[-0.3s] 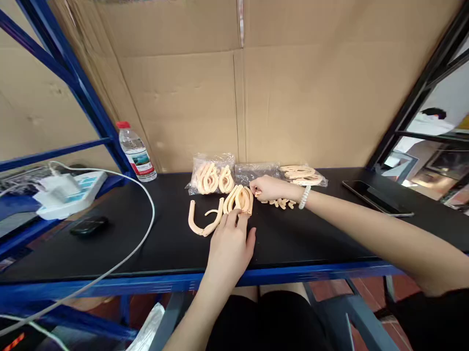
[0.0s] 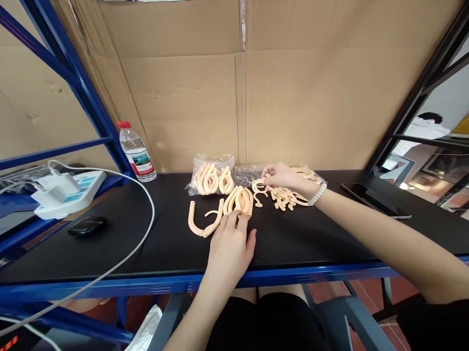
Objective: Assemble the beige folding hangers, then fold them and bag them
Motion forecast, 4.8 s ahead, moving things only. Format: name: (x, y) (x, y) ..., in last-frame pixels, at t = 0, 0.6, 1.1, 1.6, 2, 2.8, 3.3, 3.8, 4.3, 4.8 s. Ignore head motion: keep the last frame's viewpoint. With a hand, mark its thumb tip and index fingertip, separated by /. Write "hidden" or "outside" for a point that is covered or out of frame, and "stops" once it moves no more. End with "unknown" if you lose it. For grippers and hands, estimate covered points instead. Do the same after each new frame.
beige hanger hook: (256, 182) (258, 184) (265, 180) (260, 174) (267, 172) (263, 194) (260, 212) (249, 222) (233, 214) (222, 211)
beige curved hanger arm: (249, 200) (249, 200) (249, 200) (247, 199) (245, 196) (269, 207) (276, 214) (281, 222) (291, 216) (283, 224)
left hand: (249, 229)/(250, 218) (249, 229)/(249, 219) (243, 225)/(244, 208) (238, 220)/(246, 216) (247, 223)/(251, 212) (252, 229)/(253, 220) (265, 238)/(257, 222) (256, 224)/(257, 223) (240, 212)/(243, 220) (238, 211)/(244, 222)
right hand: (266, 185)/(264, 182) (266, 188)/(269, 190) (273, 176)/(274, 176) (270, 178)/(271, 175) (269, 185)/(274, 184) (281, 205)/(272, 203) (269, 205)/(275, 221) (266, 208)/(278, 229) (280, 208)/(284, 209) (272, 207)/(266, 197)

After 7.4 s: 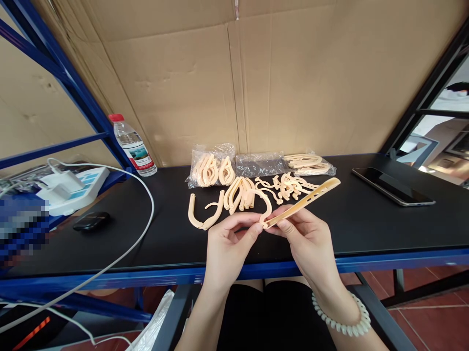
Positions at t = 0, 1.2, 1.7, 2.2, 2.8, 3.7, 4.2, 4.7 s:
beige hanger hook: (265, 198) (271, 194) (272, 194) (292, 179) (286, 184) (293, 185) hidden hidden
beige curved hanger arm: (302, 203) (304, 199) (306, 199) (316, 198) (304, 198) (315, 200) (310, 201) (312, 198)
beige curved hanger arm: (251, 194) (251, 194) (251, 194) (251, 194) (247, 189) (245, 207) (253, 205) (233, 207)
left hand: (263, 224)/(263, 218) (267, 227)/(273, 217) (270, 227)/(274, 216) (255, 207)/(258, 205) (246, 205)/(249, 208) (231, 212)/(231, 211) (246, 229)/(246, 221) (262, 223)/(270, 217)
right hand: (277, 216)/(274, 216) (280, 213)/(279, 210) (284, 213)/(282, 212) (287, 208)/(289, 208) (284, 209)/(287, 206) (293, 206)/(289, 201) (285, 216)/(285, 212) (284, 221)/(282, 216)

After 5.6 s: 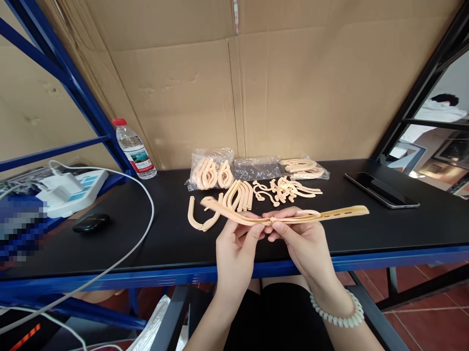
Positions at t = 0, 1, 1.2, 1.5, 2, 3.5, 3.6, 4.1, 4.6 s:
beige hanger hook: (308, 213) hidden hidden hidden hidden (209, 195) (210, 200) (206, 202) (206, 209)
beige curved hanger arm: (321, 215) (285, 201) (284, 202) (280, 204) (284, 204) (219, 206) (217, 208) (212, 208) (213, 214)
beige curved hanger arm: (233, 214) (233, 216) (233, 216) (234, 217) (234, 214) (175, 211) (177, 212) (182, 214) (186, 214)
left hand: (261, 221)/(258, 218) (257, 223)/(259, 224) (257, 223)/(259, 225) (257, 224)/(259, 226) (258, 223)/(256, 222) (189, 212)/(171, 192) (190, 214)/(172, 197) (195, 220)/(187, 205) (208, 232)/(205, 231)
right hand: (272, 222)/(273, 219) (265, 224)/(260, 209) (266, 226)/(260, 211) (263, 226)/(260, 218) (263, 226)/(262, 219) (222, 202)/(216, 190) (219, 203)/(212, 192) (209, 199)/(207, 191) (209, 208)/(213, 203)

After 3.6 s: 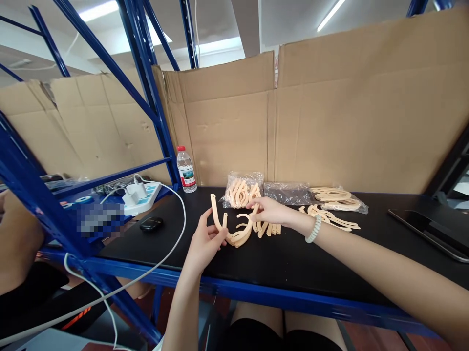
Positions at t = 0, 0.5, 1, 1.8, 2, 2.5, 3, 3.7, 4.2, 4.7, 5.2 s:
beige hanger hook: (244, 216) (239, 218) (240, 225) (235, 227) (236, 226) stops
beige curved hanger arm: (250, 225) (244, 224) (246, 230) (240, 229) (239, 229) (245, 227) stops
beige curved hanger arm: (218, 223) (222, 225) (225, 227) (226, 225) (227, 225) (230, 227) stops
beige curved hanger arm: hidden hidden hidden hidden hidden (280, 217) (286, 219) (290, 240) (276, 232) (293, 239) (308, 246)
left hand: (229, 227)/(214, 209) (231, 233)/(224, 219) (241, 247)/(238, 245) (240, 242)/(238, 236) (238, 239)/(233, 226) (294, 258)/(293, 244) (301, 258)/(295, 246) (283, 259)/(289, 254) (257, 236)/(252, 239) (286, 246)/(283, 241) (288, 253)/(288, 250)
right hand: (252, 220)/(246, 210) (243, 216)/(240, 208) (243, 224)/(246, 220) (253, 219)/(240, 219) (269, 207)/(258, 210) (319, 220)/(310, 220) (316, 224)/(306, 226) (318, 247)/(304, 236) (318, 235)/(314, 212) (330, 237)/(312, 234) (316, 246)/(305, 249)

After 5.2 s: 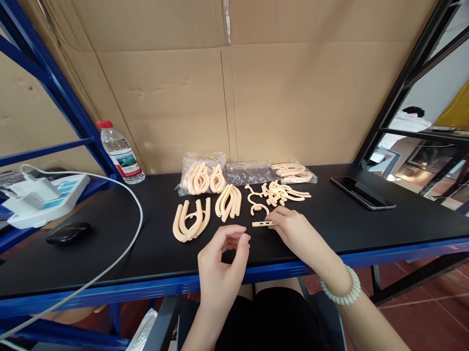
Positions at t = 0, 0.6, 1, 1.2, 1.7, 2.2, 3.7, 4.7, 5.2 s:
beige hanger hook: (262, 207) (243, 195) (243, 200) (244, 203) (248, 200) (247, 203) (256, 203) (286, 185) (288, 185)
beige curved hanger arm: (268, 223) (262, 231) (281, 207) (289, 202) (291, 205) (291, 206) (289, 206) (307, 201) (304, 203)
beige curved hanger arm: (239, 200) (239, 200) (239, 200) (239, 200) (239, 200) (239, 200) (239, 200) (238, 198) (245, 213)
left hand: (246, 236)/(247, 233) (260, 221)/(254, 214) (254, 221)/(251, 217) (256, 224)/(254, 220) (257, 226)/(255, 222) (255, 225)/(255, 221) (259, 229)/(261, 223) (241, 222)/(246, 212) (241, 237)/(250, 228)
right hand: (275, 222)/(266, 226) (260, 223)/(248, 223) (279, 208)/(272, 197) (289, 200)/(279, 204) (272, 220)/(272, 210) (266, 224)/(265, 217) (263, 225)/(265, 222) (280, 210)/(284, 209) (282, 210)/(286, 208)

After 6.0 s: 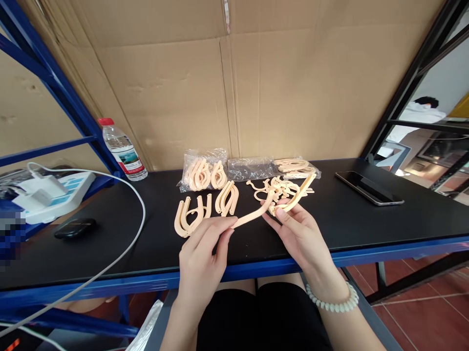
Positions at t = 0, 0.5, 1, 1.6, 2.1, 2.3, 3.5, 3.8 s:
beige hanger hook: (289, 186) (287, 191) (272, 187) (276, 186) hidden hidden (270, 212) (264, 213)
beige curved hanger arm: (298, 196) (311, 198) (280, 180) (288, 187) (284, 197) (285, 197) (285, 199) (277, 197)
beige curved hanger arm: (251, 215) (249, 216) (239, 214) (236, 215) (235, 214) (234, 213) (225, 218) (223, 218)
left hand: (229, 230)/(238, 224) (237, 223)/(227, 208) (238, 214)/(218, 206) (233, 212)/(225, 207) (232, 212)/(225, 197) (253, 222)/(247, 207) (254, 225)/(250, 223) (252, 225)/(247, 223)
right hand: (279, 207)/(282, 205) (277, 209)/(281, 207) (284, 207)/(280, 210) (275, 210)/(272, 209) (269, 218)/(265, 211) (270, 218)/(265, 211) (263, 221)/(263, 220) (262, 223)/(260, 215)

